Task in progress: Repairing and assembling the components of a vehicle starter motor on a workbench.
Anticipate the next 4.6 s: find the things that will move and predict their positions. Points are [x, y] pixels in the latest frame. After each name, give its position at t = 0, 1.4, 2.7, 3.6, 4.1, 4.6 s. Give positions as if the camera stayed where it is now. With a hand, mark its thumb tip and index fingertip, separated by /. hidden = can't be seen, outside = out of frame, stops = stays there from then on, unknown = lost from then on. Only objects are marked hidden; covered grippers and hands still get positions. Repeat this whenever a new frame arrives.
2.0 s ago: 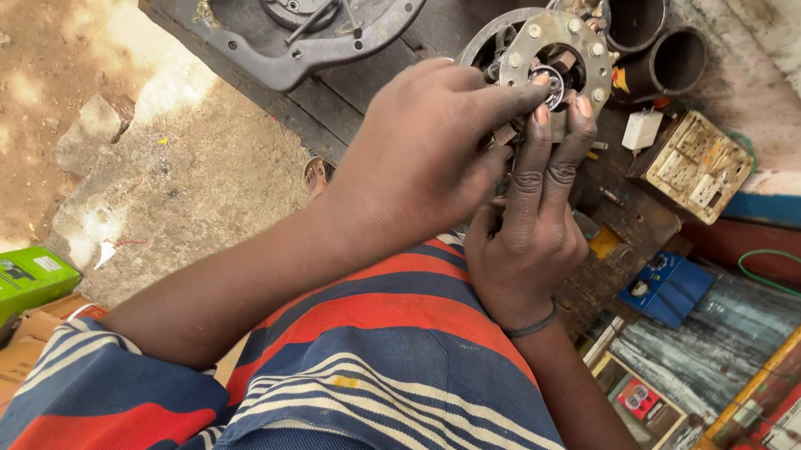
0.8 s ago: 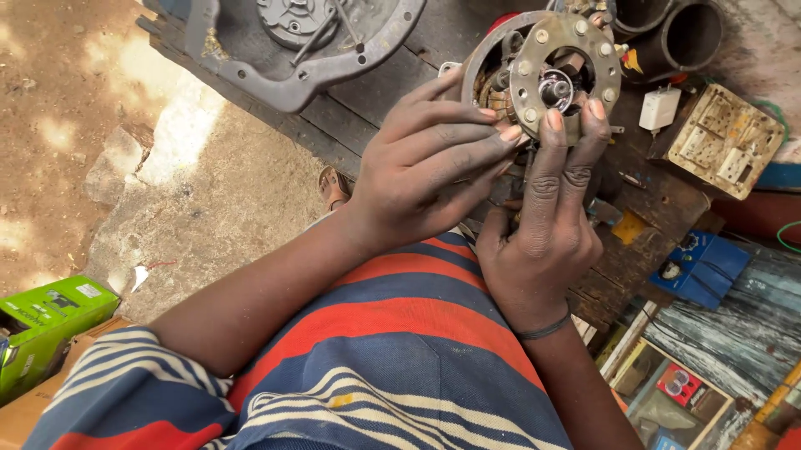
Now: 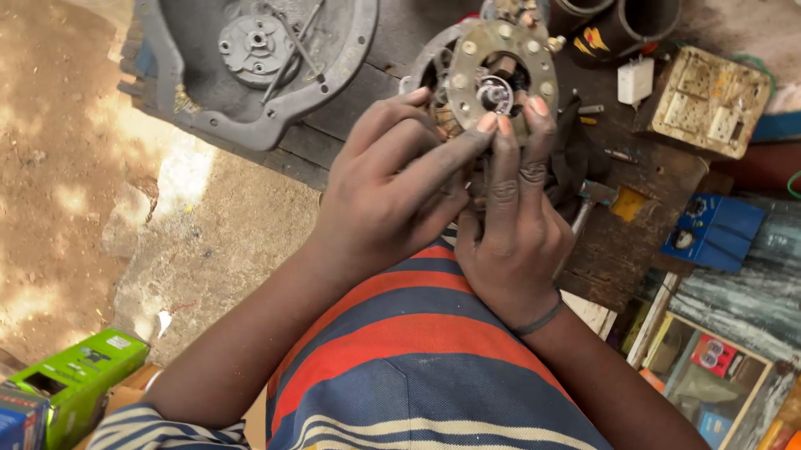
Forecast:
metal brush holder ring: [503, 79] [477, 84] [474, 95] [478, 97] [481, 103] [493, 93]
long-nose pliers: hidden [475, 195] [477, 197] [483, 198] [483, 200] [483, 180]
left hand: [461, 182]/[489, 126] [456, 181]/[464, 156] [441, 185]/[467, 143] [440, 190]/[467, 133] [449, 191]/[477, 141] [447, 177]/[479, 133]
right hand: [476, 182]/[504, 124] [442, 183]/[505, 137] [462, 199]/[502, 154] [459, 196]/[507, 150] [447, 194]/[507, 151] [486, 202]/[511, 159]

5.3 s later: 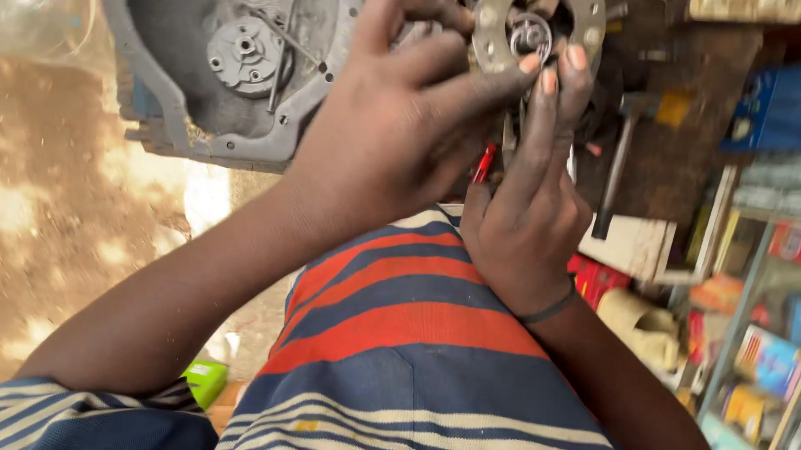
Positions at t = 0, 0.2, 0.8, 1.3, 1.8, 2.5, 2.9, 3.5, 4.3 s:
metal brush holder ring: [538, 22] [559, 28] [575, 47] [569, 57] [566, 60] [566, 61] [566, 61] [578, 54] [560, 66]
starter motor body: [501, 40] [501, 40] [501, 40] [501, 40] [501, 40] [501, 40] hidden hidden [522, 67]
long-nose pliers: [509, 135] [514, 132] [523, 144] [519, 142] [521, 135] [524, 137] [523, 138] [517, 161] [516, 167]
left hand: [479, 130]/[520, 76] [495, 119]/[541, 61] [488, 144]/[501, 121] [502, 135]/[502, 111] [491, 132]/[518, 72] [494, 123]/[505, 93] [479, 135]/[481, 103] [481, 143]/[472, 116] [465, 140]/[495, 108]
right hand: [507, 161]/[554, 100] [518, 158]/[561, 113] [515, 148]/[578, 116] [513, 167]/[572, 121] [503, 180]/[570, 127] [511, 184]/[576, 123] [501, 178]/[573, 121] [493, 174]/[570, 127] [482, 170]/[571, 116]

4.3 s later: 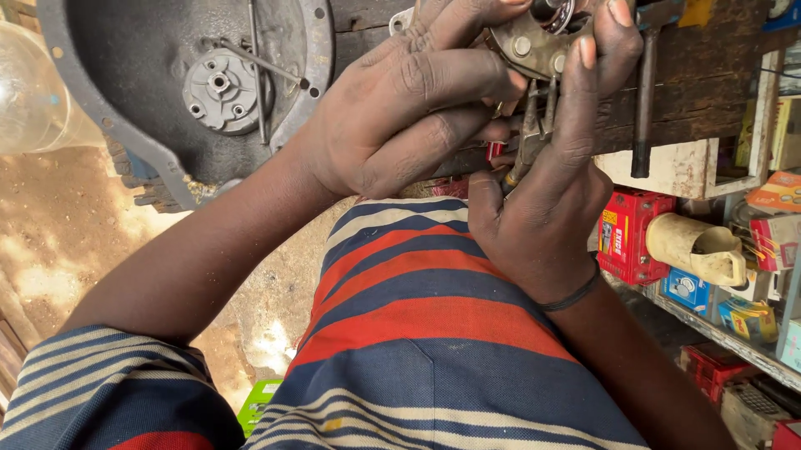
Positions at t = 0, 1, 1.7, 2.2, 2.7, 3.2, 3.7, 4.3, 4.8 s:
metal brush holder ring: [557, 19] outside outside outside [559, 6] [569, 5] [545, 3] stops
starter motor body: [519, 37] [471, 10] [503, 16] [496, 16] [503, 22] [509, 22] [476, 24] [459, 28] [426, 33]
long-nose pliers: [532, 140] [528, 143] [540, 146] [529, 145] [530, 162] [535, 161] [521, 166] stops
left hand: [470, 127]/[495, 85] [485, 136]/[512, 76] [494, 135]/[502, 112] [500, 131]/[485, 105] [513, 153]/[486, 136] [477, 148]/[490, 101] [469, 140]/[472, 139] [478, 156]/[487, 120] [463, 166]/[461, 129]
right hand: [494, 148]/[586, 73] [469, 148]/[584, 68] [488, 153]/[597, 81] [495, 162]/[584, 66] [483, 150]/[592, 88] [478, 157]/[587, 85] [460, 155]/[572, 81] [485, 151]/[570, 79] [473, 152]/[564, 77]

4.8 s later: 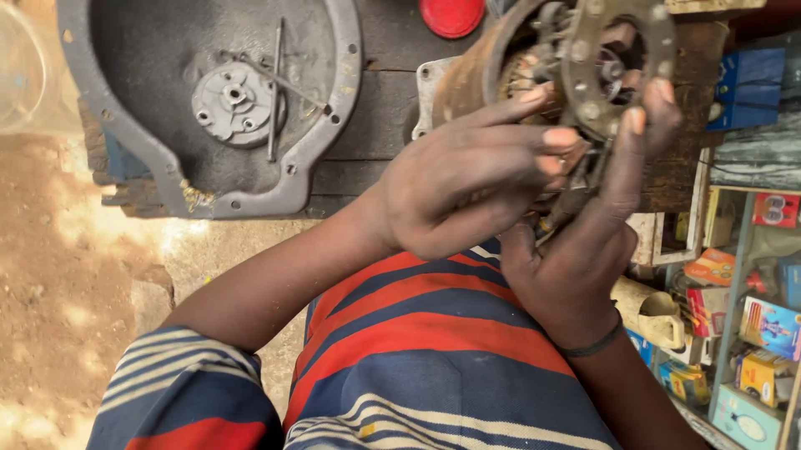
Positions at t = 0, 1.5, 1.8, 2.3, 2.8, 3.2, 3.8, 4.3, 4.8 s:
metal brush holder ring: [619, 60] [622, 65] [649, 70] [645, 97] [652, 104] [649, 111] [626, 109] [637, 96] [671, 104]
starter motor body: [519, 75] [586, 68] [672, 81] [719, 134] [743, 149] stops
long-nose pliers: [569, 202] [566, 209] [586, 211] [593, 217] [593, 229] [600, 223] [585, 225] [565, 217] [545, 275]
left hand: [515, 198]/[533, 166] [555, 186]/[597, 123] [572, 189]/[631, 129] [612, 198]/[642, 142] [625, 173]/[637, 154] [617, 184]/[624, 172] [611, 194]/[608, 168] [612, 160]/[623, 133] [658, 110]/[686, 73]
right hand: [515, 184]/[631, 131] [528, 183]/[634, 152] [550, 182]/[665, 151] [565, 190]/[677, 156] [555, 196]/[679, 170] [567, 186]/[695, 169] [548, 194]/[673, 174] [530, 205]/[653, 157] [506, 300]/[517, 244]

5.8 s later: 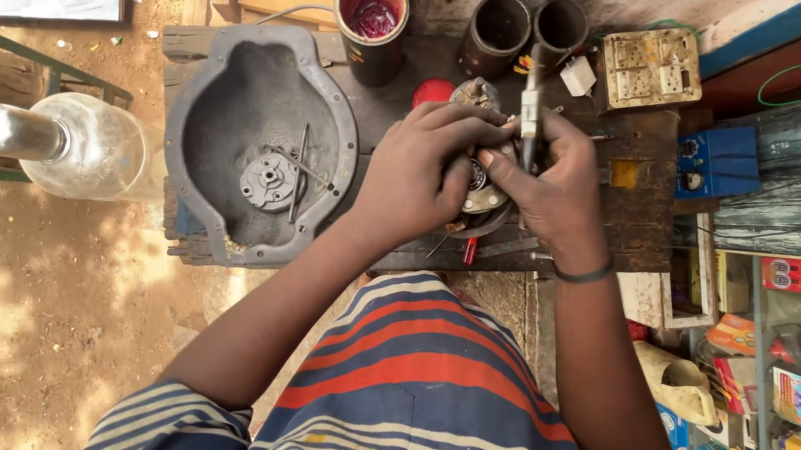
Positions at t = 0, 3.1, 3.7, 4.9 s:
metal brush holder ring: [476, 169] hidden [496, 147] [496, 167]
long-nose pliers: [531, 115] [572, 247] [558, 226] [475, 237]
right hand: [485, 152]/[502, 136] [524, 280]/[502, 275] [495, 252]/[500, 278] [449, 269]/[437, 275]

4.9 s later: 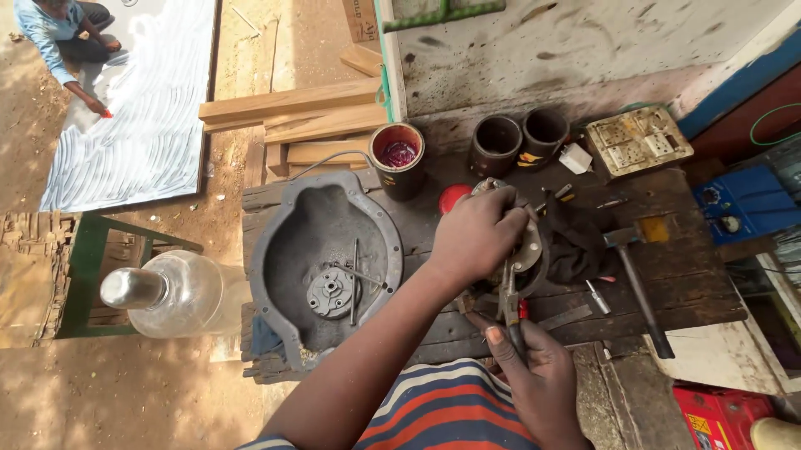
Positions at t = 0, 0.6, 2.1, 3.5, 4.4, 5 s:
metal brush holder ring: [511, 238] [513, 246] [518, 242] [515, 218] [519, 237] [521, 237]
long-nose pliers: [509, 300] [515, 299] [516, 316] [538, 286] [535, 295] [533, 297]
left hand: [521, 211]/[514, 214] [519, 219]/[517, 220] [536, 215]/[518, 214] [523, 209]/[515, 206] [536, 211]/[524, 201] [532, 213]/[525, 199]
right hand: [493, 332]/[484, 342] [495, 329]/[485, 326] [503, 338]/[483, 357] [520, 301]/[542, 323] [522, 304]/[553, 324] [522, 304]/[556, 311]

